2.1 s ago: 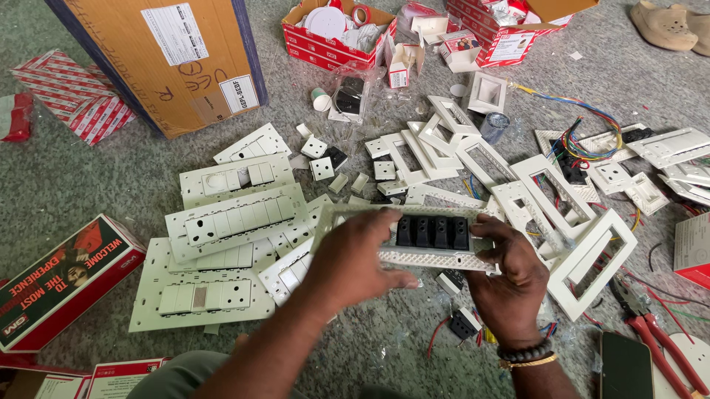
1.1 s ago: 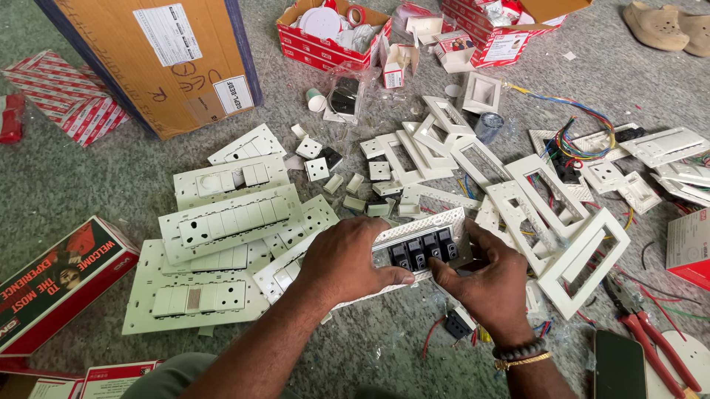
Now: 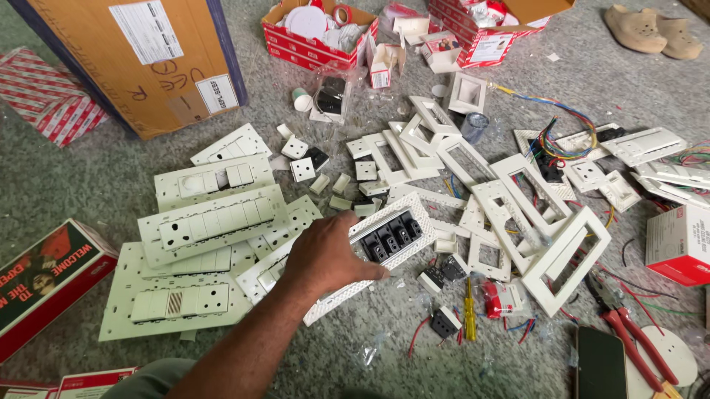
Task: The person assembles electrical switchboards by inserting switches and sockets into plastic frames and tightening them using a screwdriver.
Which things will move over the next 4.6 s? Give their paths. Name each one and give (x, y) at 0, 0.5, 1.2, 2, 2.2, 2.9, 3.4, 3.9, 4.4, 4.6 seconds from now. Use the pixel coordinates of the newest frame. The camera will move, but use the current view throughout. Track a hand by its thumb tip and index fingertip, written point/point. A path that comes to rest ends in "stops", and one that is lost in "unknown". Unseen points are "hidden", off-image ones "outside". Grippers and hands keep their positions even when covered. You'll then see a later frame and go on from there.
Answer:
white switchboard plate with row of switches: (364, 255) (373, 234) (297, 200) (305, 200) (316, 207) (324, 219) (319, 220) (314, 210) (322, 218) (324, 219)
black and white switch module: (365, 208) (365, 208) (365, 208) (356, 220) (390, 241) (454, 296) (416, 305) (398, 349) (402, 342) (402, 342)
small white blank module: hidden hidden hidden hidden hidden hidden hidden hidden (370, 245) (380, 258)
left hand: (384, 278)/(353, 217) (395, 259)/(346, 201) (298, 202)/(293, 163) (309, 202)/(297, 174) (318, 203)/(321, 176) (333, 212)/(333, 196) (329, 196)/(329, 199) (319, 190)/(320, 190) (321, 182)/(329, 196) (314, 177)/(334, 201)
right hand: (446, 343)/(467, 304) (526, 341)/(541, 318) (364, 315)/(356, 305) (355, 235)/(352, 209) (388, 265)/(397, 220) (444, 300)/(447, 293) (414, 315)/(414, 317) (388, 345)/(391, 333) (367, 255)/(369, 226) (377, 272)/(387, 254)

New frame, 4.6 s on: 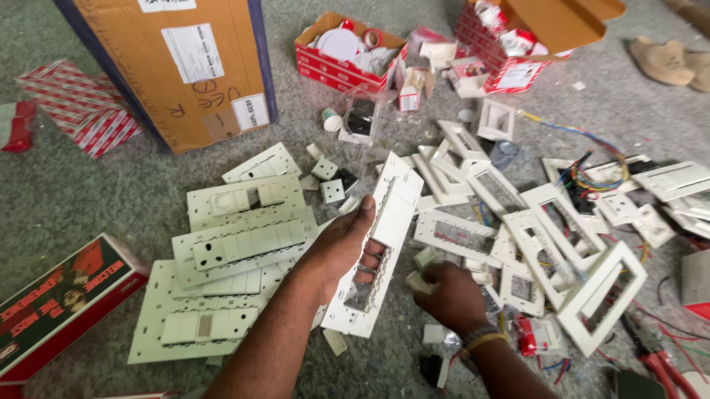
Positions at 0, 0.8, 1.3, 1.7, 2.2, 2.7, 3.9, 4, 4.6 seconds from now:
white switchboard plate with row of switches: (375, 244) (439, 287) (442, 292) (447, 293) (466, 281) (476, 280) (456, 268) (469, 272) (480, 259)
small white blank module: (419, 283) (468, 305) (447, 310) (447, 309) (457, 311) (463, 308) (454, 294) (460, 298) (463, 286)
left hand: (371, 202)/(382, 224) (430, 248)/(444, 269) (431, 253)/(447, 276) (442, 259)/(452, 275) (462, 309)/(467, 250) (461, 298)/(456, 287) (449, 273)/(446, 271) (449, 275)/(451, 277) (463, 281)/(452, 262)
right hand: (416, 297)/(425, 279) (471, 323)/(480, 305) (454, 332)/(459, 298) (454, 332)/(455, 299) (469, 317)/(470, 301) (473, 317)/(470, 295) (468, 307)/(477, 274) (469, 305)/(473, 288) (469, 298)/(469, 284)

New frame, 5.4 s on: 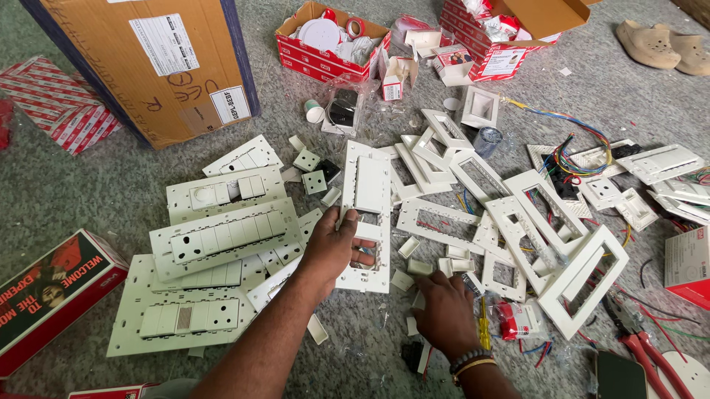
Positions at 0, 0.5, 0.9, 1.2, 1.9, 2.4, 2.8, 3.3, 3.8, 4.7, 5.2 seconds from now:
white switchboard plate with row of switches: (364, 218) (398, 236) (403, 248) (408, 251) (420, 243) (437, 244) (439, 243) (427, 244) (408, 265) (346, 223) (378, 270)
small white blank module: (367, 232) (395, 249) (397, 260) (403, 262) (416, 264) (422, 263) (419, 265) (395, 263) (394, 287) hidden hidden
small white blank module: (420, 299) (432, 265) (424, 269) (404, 279) (410, 279) (412, 278) (408, 278) (396, 289) (383, 299) hidden hidden
left hand: (353, 213)/(361, 214) (375, 227)/(391, 235) (381, 235)/(394, 246) (386, 237)/(397, 249) (409, 244)/(408, 244) (414, 275)/(417, 254) (410, 272)/(409, 255) (426, 287)/(374, 219) (397, 233)/(378, 278) (361, 222)/(325, 205) (376, 292)/(373, 261)
right hand: (416, 315)/(418, 279) (439, 283)/(442, 261) (422, 284)/(421, 270) (408, 296)/(409, 271) (418, 286)/(424, 275) (422, 287)/(419, 287) (415, 284)/(417, 287) (405, 299)/(396, 291) (402, 315)/(393, 309) (343, 351)/(342, 317) (462, 305)/(460, 293)

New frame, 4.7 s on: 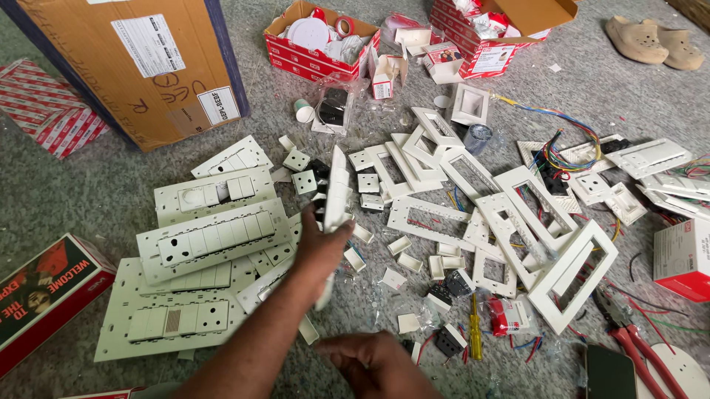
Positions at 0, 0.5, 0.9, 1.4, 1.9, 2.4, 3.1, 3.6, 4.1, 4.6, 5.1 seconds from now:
white switchboard plate with row of switches: (334, 222) (367, 269) (357, 251) (346, 261) (361, 331) stops
clear plastic wrapper: hidden hidden hidden hidden (416, 349) (452, 291) (448, 291) (494, 294) (555, 248) hidden hidden
left hand: (350, 221)/(314, 204) (367, 291)/(363, 260) (359, 273)/(352, 243) (356, 267)/(347, 245) (351, 287)/(343, 285) (350, 279)/(352, 275) (408, 295)/(424, 260) (379, 266)/(385, 258) (387, 261)/(391, 254) (370, 259)/(372, 247) (356, 291)/(358, 261)
right hand: (331, 351)/(331, 317) (452, 302)/(451, 290) (362, 329)/(387, 288) (344, 379)/(339, 366) (428, 347)/(424, 331) (437, 300)/(437, 297) (419, 302)/(416, 278) (486, 299)/(494, 302) (550, 262)/(557, 243) (591, 312)/(597, 291) (630, 327)/(638, 315)

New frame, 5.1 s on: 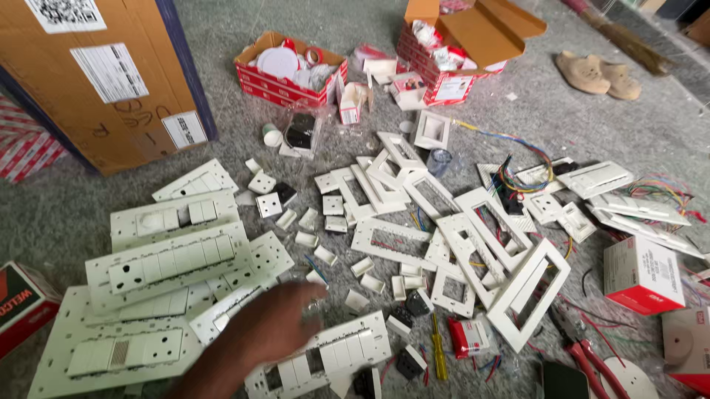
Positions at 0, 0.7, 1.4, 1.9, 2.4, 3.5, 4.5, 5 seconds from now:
white switchboard plate with row of switches: (319, 359) (327, 356) (249, 363) stops
empty white mounting plate: (470, 256) (475, 253) (367, 310) (319, 294) (322, 282) (341, 352) (324, 296) (414, 334)
black and white switch module: (399, 320) (399, 320) (399, 320) (399, 320) (415, 308) (422, 282) (361, 305) (480, 259)
left hand: (317, 319)/(320, 288) (317, 366)/(324, 321) (325, 271)/(312, 254) (300, 300)/(301, 288) (308, 306)/(320, 281) (356, 310)/(372, 297) (326, 266)/(341, 267) (357, 309)/(365, 282)
right hand: (587, 345)/(594, 332) (477, 287)/(481, 272) (425, 323)/(411, 303) (414, 328)/(423, 309) (406, 320)/(412, 299) (417, 287)/(420, 273) (354, 331)/(354, 310) (487, 266)/(487, 266)

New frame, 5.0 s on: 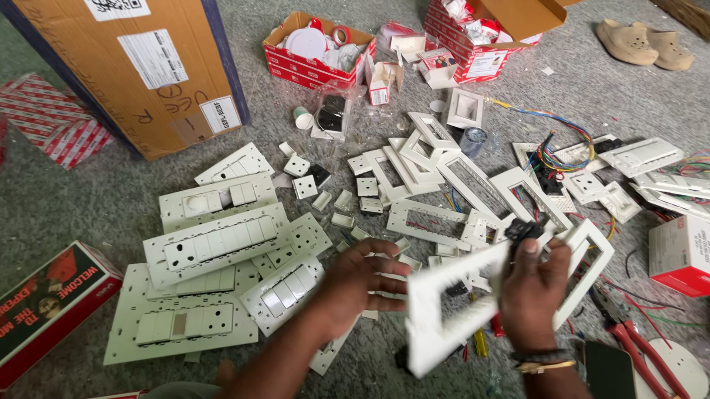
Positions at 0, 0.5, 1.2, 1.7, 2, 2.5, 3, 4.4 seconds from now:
white switchboard plate with row of switches: (338, 327) (338, 327) (338, 327) (338, 327) (338, 327) (338, 327) (338, 327) (345, 300)
empty white mounting plate: (466, 301) (420, 291) (399, 256) (413, 246) (427, 236) (429, 240) (433, 235) (458, 229)
black and white switch module: (524, 233) (469, 250) (402, 293) (413, 294) (413, 284) (413, 282) (413, 280) (453, 248)
left hand: (397, 281)/(404, 257) (412, 296)/(429, 288) (380, 252)/(393, 238) (395, 256)/(403, 228) (418, 295)/(411, 254) (410, 290)/(412, 259) (428, 310)/(412, 255) (338, 299)/(325, 287)
right hand: (529, 241)/(529, 241) (470, 254)/(480, 239) (405, 310)/(405, 280) (416, 300)/(412, 272) (422, 293)/(420, 269) (418, 298)/(417, 278) (425, 292)/(424, 272) (404, 356)/(403, 334)

